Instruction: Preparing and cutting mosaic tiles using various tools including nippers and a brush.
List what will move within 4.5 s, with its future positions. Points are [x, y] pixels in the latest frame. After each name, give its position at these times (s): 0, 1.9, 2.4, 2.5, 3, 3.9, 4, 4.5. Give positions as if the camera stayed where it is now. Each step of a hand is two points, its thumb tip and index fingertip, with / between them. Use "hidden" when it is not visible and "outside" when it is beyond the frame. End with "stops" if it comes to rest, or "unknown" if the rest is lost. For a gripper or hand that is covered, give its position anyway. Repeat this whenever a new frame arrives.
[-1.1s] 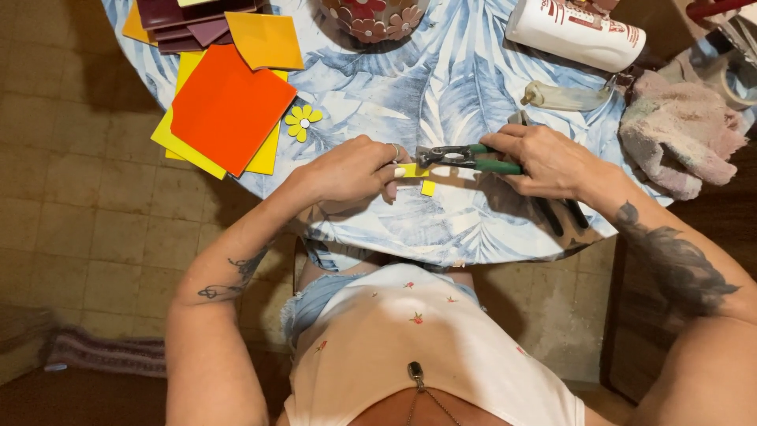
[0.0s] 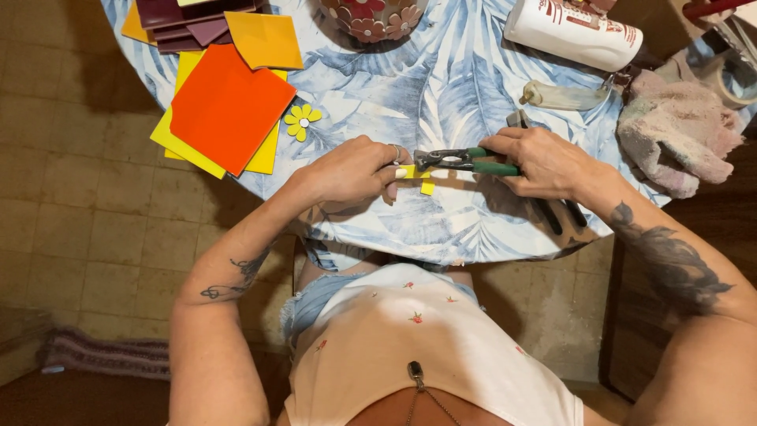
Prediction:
green-handled tile nippers: [461, 161] [567, 198] [586, 205] [590, 207] [633, 221] [550, 191] [531, 195] [504, 183]
long yellow tile strip: [409, 173] hidden outside outside hidden hidden hidden hidden
small yellow tile piece: hidden [445, 179] [445, 179] [445, 179] [445, 179] [440, 174] [452, 158] [465, 159]
right hand: [497, 170]/[482, 151] [535, 220]/[523, 194] [551, 227]/[536, 201] [555, 229]/[540, 201] [584, 235]/[570, 211] [527, 219]/[524, 209] [530, 208]/[526, 188] [536, 197]/[529, 173]

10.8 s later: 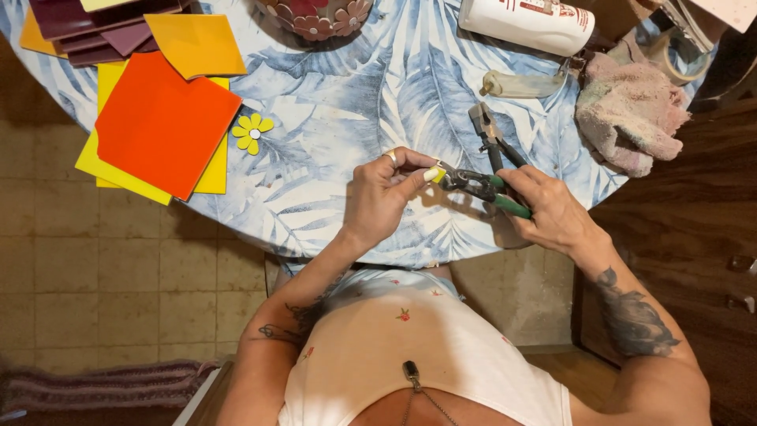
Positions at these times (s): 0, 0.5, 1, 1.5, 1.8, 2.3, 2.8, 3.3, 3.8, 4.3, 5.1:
left hand: [429, 173]/[432, 161] [430, 175]/[433, 164] [430, 173]/[433, 164] [426, 175]/[433, 165] [420, 172]/[441, 167] [421, 171]/[444, 170] [417, 165]/[442, 159] [422, 176]/[426, 191] stops

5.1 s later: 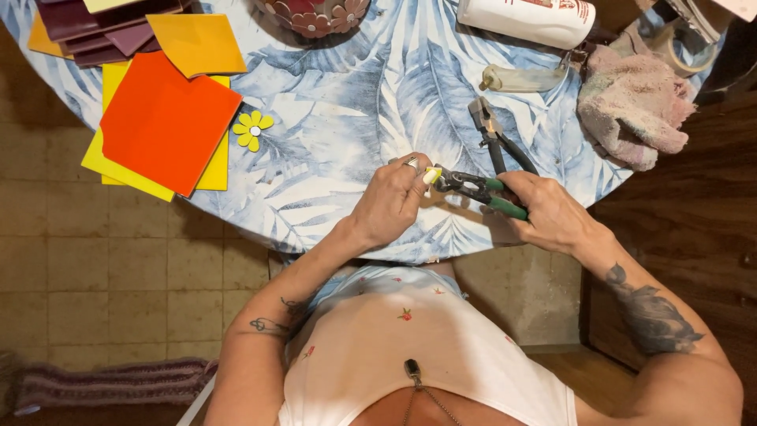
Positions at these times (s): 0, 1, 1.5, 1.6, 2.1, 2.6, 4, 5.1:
small yellow tile piece: [434, 175] [432, 178] [430, 180] [430, 180] [429, 186] [424, 192] [432, 184] [434, 186]
left hand: [423, 170]/[428, 187] [422, 172]/[423, 192] [419, 174]/[424, 192] [418, 172]/[425, 191] [421, 173]/[426, 196] [422, 183]/[416, 204] [424, 177]/[424, 198] [431, 176]/[432, 193]

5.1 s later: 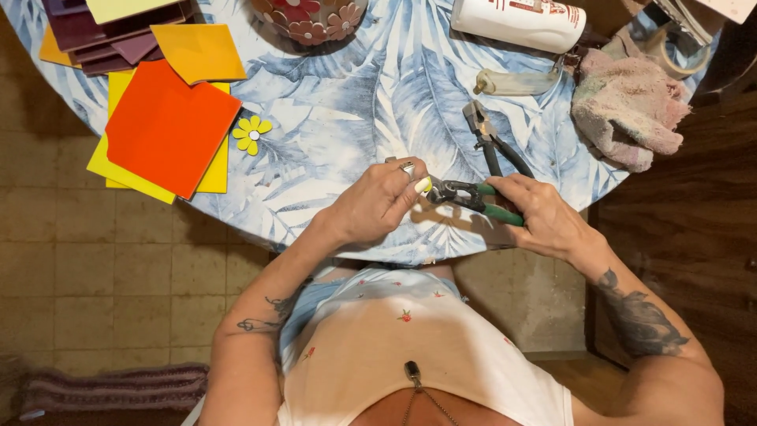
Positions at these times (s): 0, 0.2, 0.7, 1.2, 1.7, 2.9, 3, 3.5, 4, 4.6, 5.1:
left hand: [422, 177]/[424, 194] [419, 175]/[425, 193] [413, 179]/[424, 195] [413, 183]/[425, 195] [416, 185]/[423, 198] [425, 186]/[412, 202] [423, 188]/[411, 201] [424, 167]/[420, 192] [420, 179]/[422, 198] [418, 172]/[422, 194] [413, 170]/[419, 188]
right hand: [498, 215]/[485, 184] [496, 214]/[483, 185] [492, 213]/[481, 186] [487, 211]/[479, 192] [495, 217]/[481, 190] [494, 212]/[483, 190] [494, 214]/[483, 190] [497, 213]/[483, 188] [490, 223]/[483, 189] [489, 216]/[480, 190] [485, 206]/[478, 188]

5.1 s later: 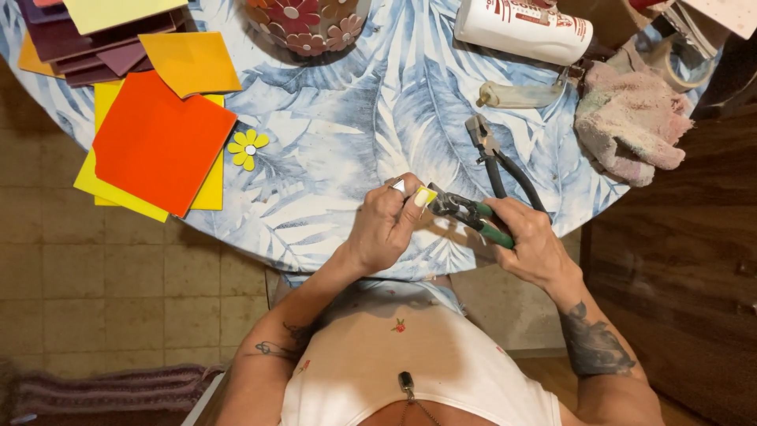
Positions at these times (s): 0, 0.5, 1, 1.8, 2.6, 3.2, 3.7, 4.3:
green-handled tile nippers: [467, 212] [479, 202] [534, 181] [435, 177] [417, 198] [479, 183] [514, 157] [468, 185]
small yellow tile piece: [427, 195] [439, 184] [509, 159] [383, 153] [360, 153] [438, 156] [481, 137] [427, 163]
left hand: [416, 194]/[422, 211] [430, 178]/[426, 197] [506, 152]/[492, 173] [376, 148]/[372, 171] [355, 145]/[347, 171] [435, 150]/[429, 172] [476, 131]/[471, 154] [419, 157]/[416, 179]
right hand: [487, 225]/[480, 207] [497, 213]/[490, 192] [552, 188]/[546, 166] [464, 192]/[455, 169] [439, 212]/[440, 189] [502, 202]/[496, 176] [542, 170]/[531, 144] [492, 200]/[488, 176]

